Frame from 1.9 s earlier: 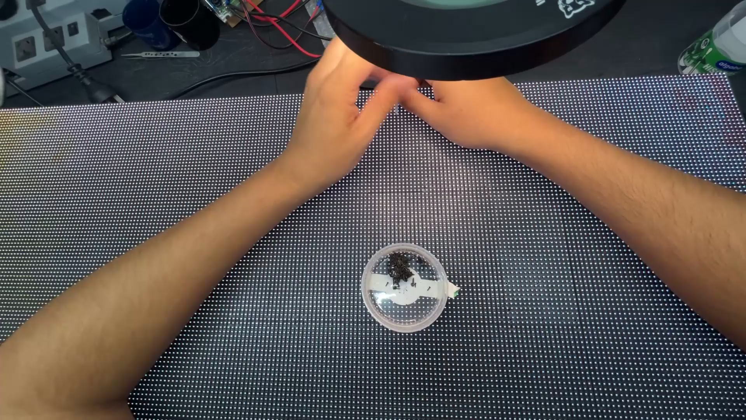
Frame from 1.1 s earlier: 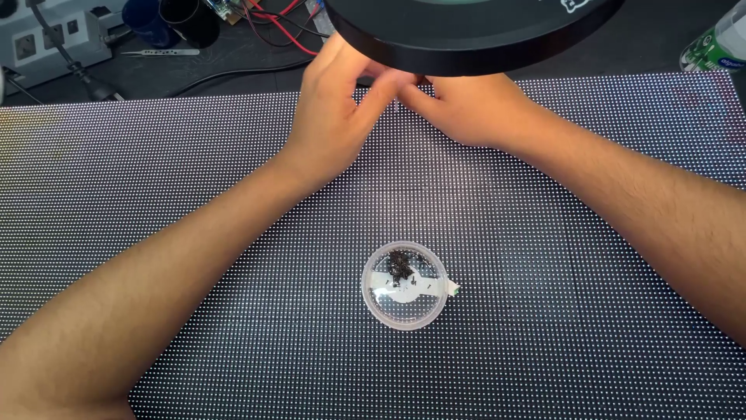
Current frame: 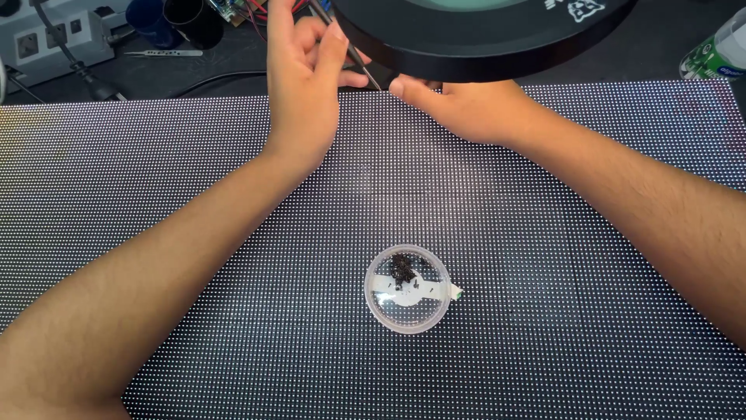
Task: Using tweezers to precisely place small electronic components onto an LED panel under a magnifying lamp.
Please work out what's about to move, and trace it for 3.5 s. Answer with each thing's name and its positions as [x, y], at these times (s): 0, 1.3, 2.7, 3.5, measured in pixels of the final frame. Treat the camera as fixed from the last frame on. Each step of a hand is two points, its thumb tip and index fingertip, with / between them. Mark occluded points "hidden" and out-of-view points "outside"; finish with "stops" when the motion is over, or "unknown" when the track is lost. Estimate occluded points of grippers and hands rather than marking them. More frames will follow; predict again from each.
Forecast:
precision screwdriver with magenta cap: [346, 45] [329, 43] [343, 51] [345, 52]
left hand: [337, 26]/outside [326, 29]/outside [333, 22]/outside [336, 18]/[335, 24]
right hand: [395, 83]/[390, 78] [407, 74]/[406, 76] [397, 78]/[406, 82] [398, 89]/[411, 95]

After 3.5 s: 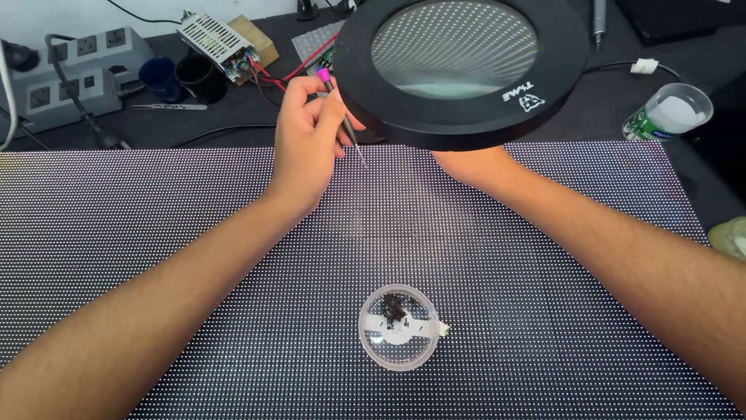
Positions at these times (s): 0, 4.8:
precision screwdriver with magenta cap: [344, 118] outside
left hand: [337, 92]/[336, 96] [407, 348]/[393, 325]

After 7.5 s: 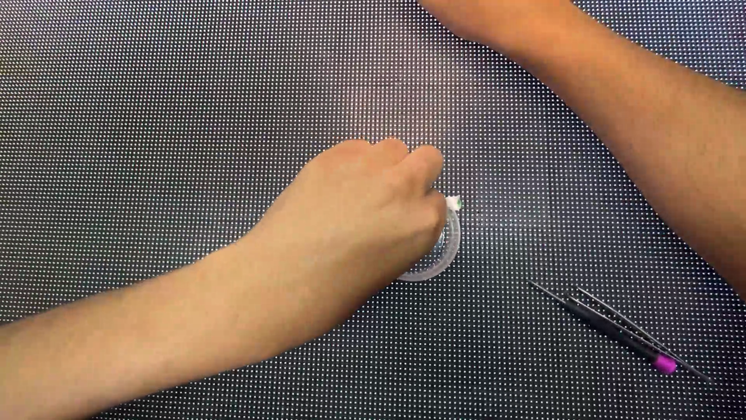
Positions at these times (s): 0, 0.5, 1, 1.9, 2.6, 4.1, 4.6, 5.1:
precision screwdriver with magenta cap: [608, 328] [608, 328] [608, 328] [608, 328] [608, 328] [608, 328] [608, 328] [662, 395]
clear plastic cup of small black screws: [424, 243] [429, 247] [427, 263] stops
left hand: [395, 213]/[392, 228] [431, 234]/[410, 231] [442, 192]/[439, 202] outside outside outside [468, 8]/outside [666, 366]/[631, 377]

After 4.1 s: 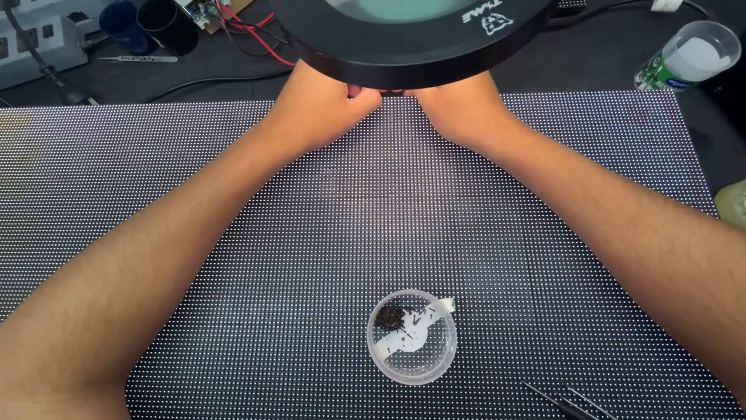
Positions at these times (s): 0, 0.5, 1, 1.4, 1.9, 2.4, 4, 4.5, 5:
precision screwdriver with magenta cap: [572, 409] [572, 409] outside outside hidden hidden hidden hidden hidden
left hand: [386, 84]/[387, 75] [432, 117]/[409, 113] outside outside [405, 78]/[391, 66] [374, 82]/[356, 105] [382, 73]/[382, 93] [381, 69]/[386, 77] [377, 67]/[381, 64]
right hand: [373, 91]/[378, 84] [391, 88]/[392, 92] [416, 85]/[396, 82] [427, 85]/[396, 98] [423, 87]/[395, 105] [417, 85]/[391, 104] [404, 74]/[389, 93] stops

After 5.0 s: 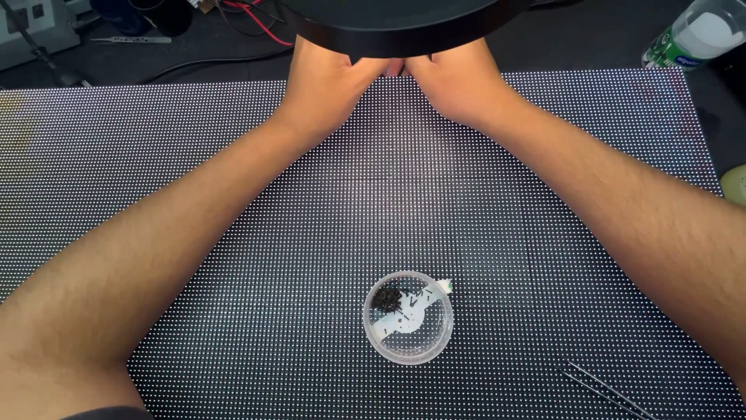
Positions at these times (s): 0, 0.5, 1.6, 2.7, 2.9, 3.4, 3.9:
left hand: [378, 39]/[382, 36] [374, 34]/[375, 18] [361, 26]/outside [350, 23]/outside [348, 21]/outside [341, 23]/outside outside

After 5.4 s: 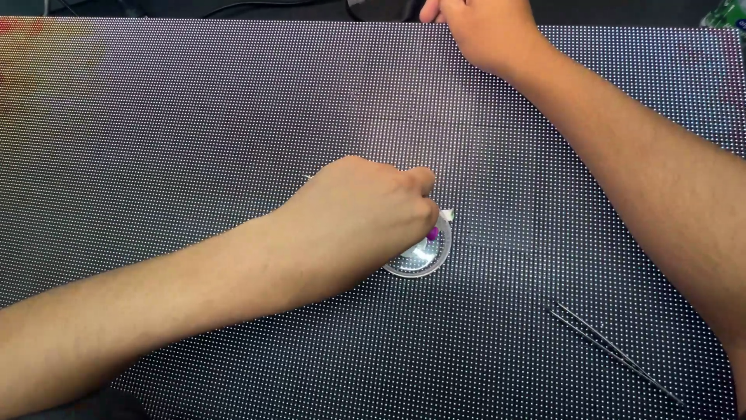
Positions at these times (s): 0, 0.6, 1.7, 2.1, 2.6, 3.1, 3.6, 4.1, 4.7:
precision screwdriver with magenta cap: [420, 230] [427, 236] outside outside outside outside outside outside outside
left hand: [387, 222]/[388, 233] [413, 242]/[406, 223] outside [372, 0]/[371, 5] [361, 1]/[365, 9] [358, 10]/[360, 14] [360, 17]/[360, 19] stops
right hand: outside/[425, 22] [449, 2]/[424, 25] [428, 1]/[402, 10] [426, 2]/[398, 13] [426, 9]/[394, 18] [422, 9]/[392, 19] [424, 16]/[392, 20] stops

